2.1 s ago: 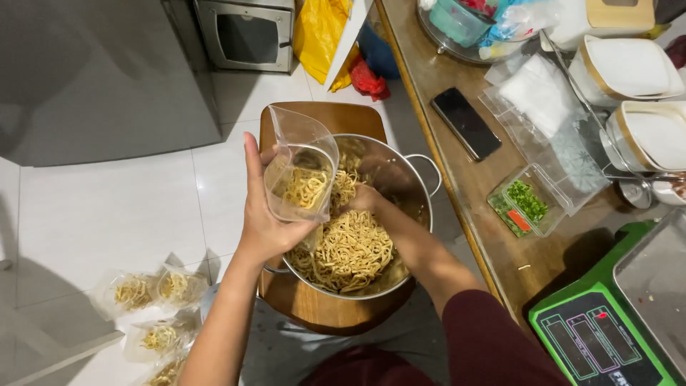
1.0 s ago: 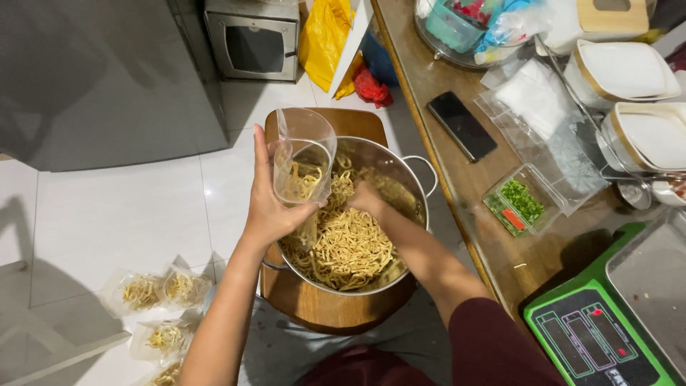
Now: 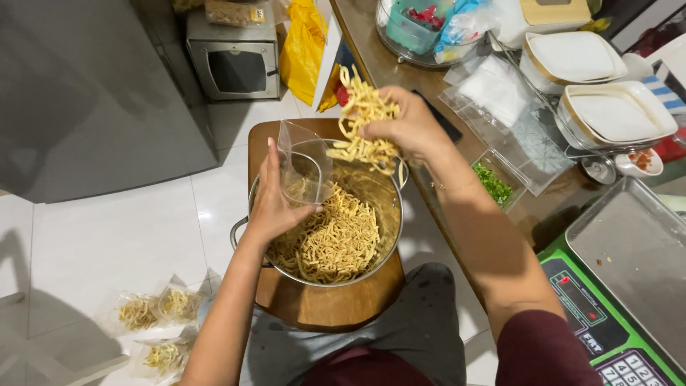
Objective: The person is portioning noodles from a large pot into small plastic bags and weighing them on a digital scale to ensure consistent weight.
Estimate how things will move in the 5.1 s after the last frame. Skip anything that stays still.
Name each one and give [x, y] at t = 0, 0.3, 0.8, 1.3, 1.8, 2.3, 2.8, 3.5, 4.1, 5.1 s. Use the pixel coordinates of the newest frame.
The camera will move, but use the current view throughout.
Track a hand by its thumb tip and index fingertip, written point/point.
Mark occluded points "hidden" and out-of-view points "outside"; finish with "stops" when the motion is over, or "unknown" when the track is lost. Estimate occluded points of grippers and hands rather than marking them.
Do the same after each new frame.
clear plastic bag of noodles: [303, 174] [316, 172] [320, 173] [326, 168] [328, 173] [328, 176] [325, 166] [321, 170] [320, 171] [348, 193]
large handful of yellow noodles: [364, 123] [349, 121] [338, 136] [334, 158] [339, 177] [335, 182] [330, 174] [318, 176] [318, 177] [344, 193]
left hand: [319, 213]/[267, 138] [331, 207]/[284, 131] [334, 206]/[288, 135] [339, 202]/[295, 133] [339, 207]/[299, 140] [335, 203]/[298, 140] [329, 199]/[279, 128] [332, 202]/[285, 135] [331, 205]/[281, 136] [337, 238]/[321, 201]
right hand: [366, 144]/[373, 109] [346, 143]/[348, 106] [329, 153]/[337, 117] [343, 176]/[339, 135] [346, 165]/[325, 155] [331, 163]/[327, 170] [345, 195]/[331, 120] [352, 122]/[337, 104] [359, 140]/[344, 115] [349, 131]/[319, 127]

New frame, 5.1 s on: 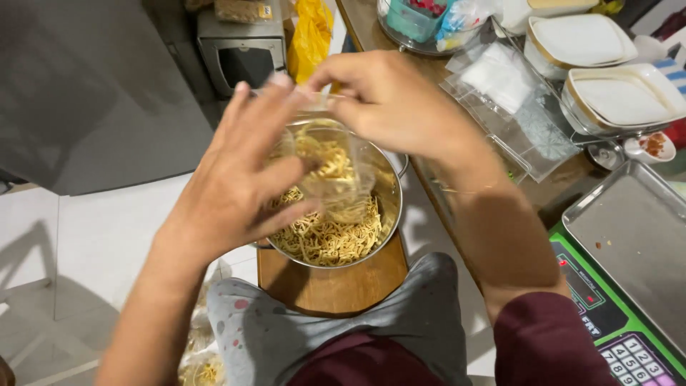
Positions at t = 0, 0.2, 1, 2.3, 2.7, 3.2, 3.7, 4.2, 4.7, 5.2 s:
clear plastic bag of noodles: [330, 161] [351, 181] [381, 306] [371, 296] [376, 293] [376, 293] [369, 289] stops
large handful of yellow noodles: [327, 161] [348, 182] [382, 305] [373, 294] stops
pinch of chopped green onions: hidden hidden hidden hidden [505, 165] [501, 169] [486, 183] [376, 287] [375, 290] [377, 294]
left hand: [322, 205]/[304, 167] [332, 205]/[289, 218] [396, 342]/[389, 353] [365, 321]/[366, 319] [367, 311]/[367, 316] [370, 313]/[368, 316] [373, 313]/[366, 313] stops
right hand: [330, 101]/[303, 99] [389, 103]/[357, 94] [389, 281]/[384, 288] [504, 170]/[498, 174] [504, 165]/[502, 163] [503, 167]/[499, 169] [484, 177]/[483, 171] [380, 292]/[371, 290] [380, 290]/[377, 292] [379, 293]/[371, 291]

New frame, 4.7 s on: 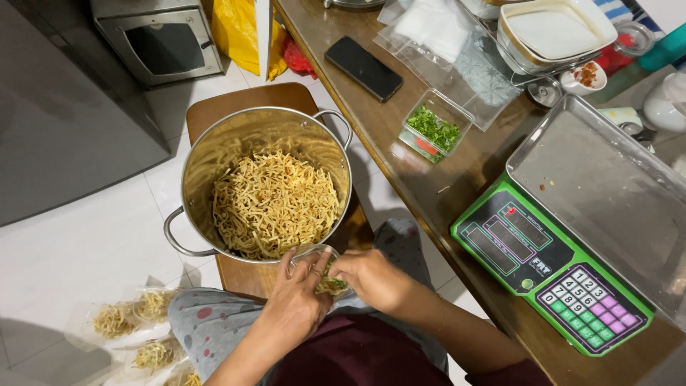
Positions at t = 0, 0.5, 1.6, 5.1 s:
clear plastic bag of noodles: [324, 274] [325, 274] [319, 271] outside
large handful of yellow noodles: [328, 280] [329, 281] [320, 271] outside
left hand: [332, 299]/[321, 307] [331, 297]/[320, 305] [311, 294]/[315, 295] outside
right hand: [336, 275]/[332, 278] [334, 279]/[325, 279] [453, 125]/[440, 131] [666, 322]/[674, 317]

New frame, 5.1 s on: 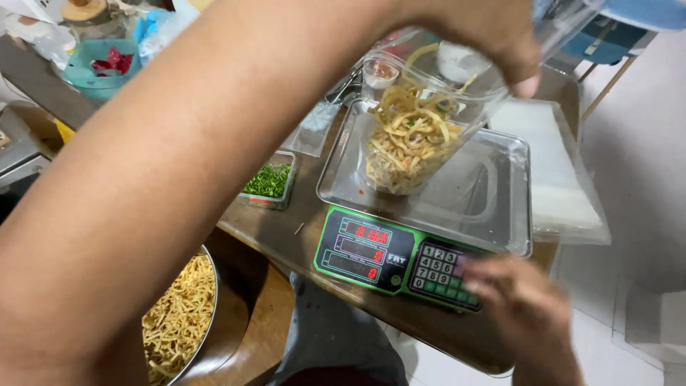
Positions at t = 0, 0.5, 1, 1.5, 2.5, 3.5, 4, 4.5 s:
clear plastic bag of noodles: [423, 123] [413, 133] stops
small handful of yellow noodles: hidden hidden hidden hidden [199, 288] [125, 288] [116, 311] [126, 264]
left hand: [527, 97]/[515, 74] [341, 120]/[296, 78] [201, 315]/[182, 280] [222, 298]/[219, 277] [202, 305]/[209, 277] [132, 305]/[118, 285] [126, 322]/[112, 297] [129, 289]/[121, 287]
right hand: [464, 291]/[467, 284] [512, 245]/[522, 225] unknown

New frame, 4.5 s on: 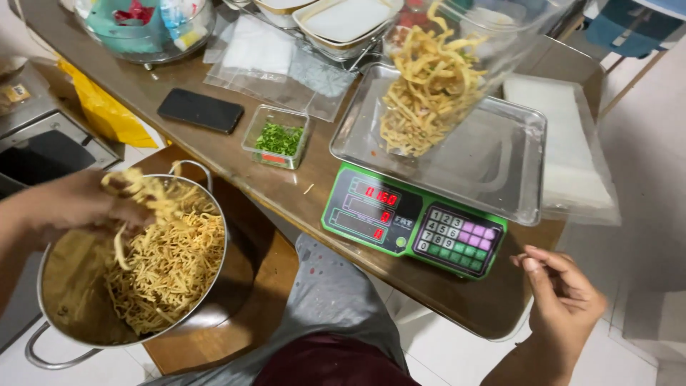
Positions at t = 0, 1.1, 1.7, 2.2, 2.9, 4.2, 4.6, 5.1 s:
small handful of yellow noodles: [145, 198] [498, 169] stops
left hand: [147, 221]/[140, 220] [492, 164]/[490, 150] [320, 252]/[323, 248] [182, 265]/[181, 243] [194, 268]/[202, 266] [468, 183]/[478, 189] [389, 211]/[416, 204] [185, 286]/[193, 258]
right hand: [527, 259]/[531, 251] [542, 293]/[543, 284] [541, 272]/[546, 265] [548, 275]/[560, 260] unknown

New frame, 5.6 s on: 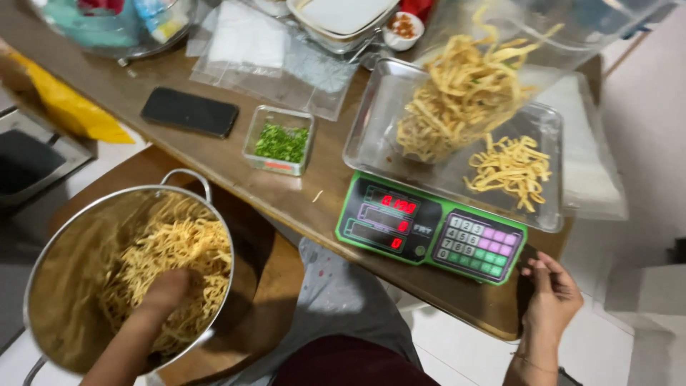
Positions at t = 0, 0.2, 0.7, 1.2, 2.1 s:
few strands of yellow noodles: hidden [179, 283] [133, 276] [125, 247] [565, 182]
left hand: [194, 289]/[199, 290] [174, 287]/[180, 293] [144, 276]/[143, 273] [129, 257]/[126, 252] [544, 180]/[542, 179]

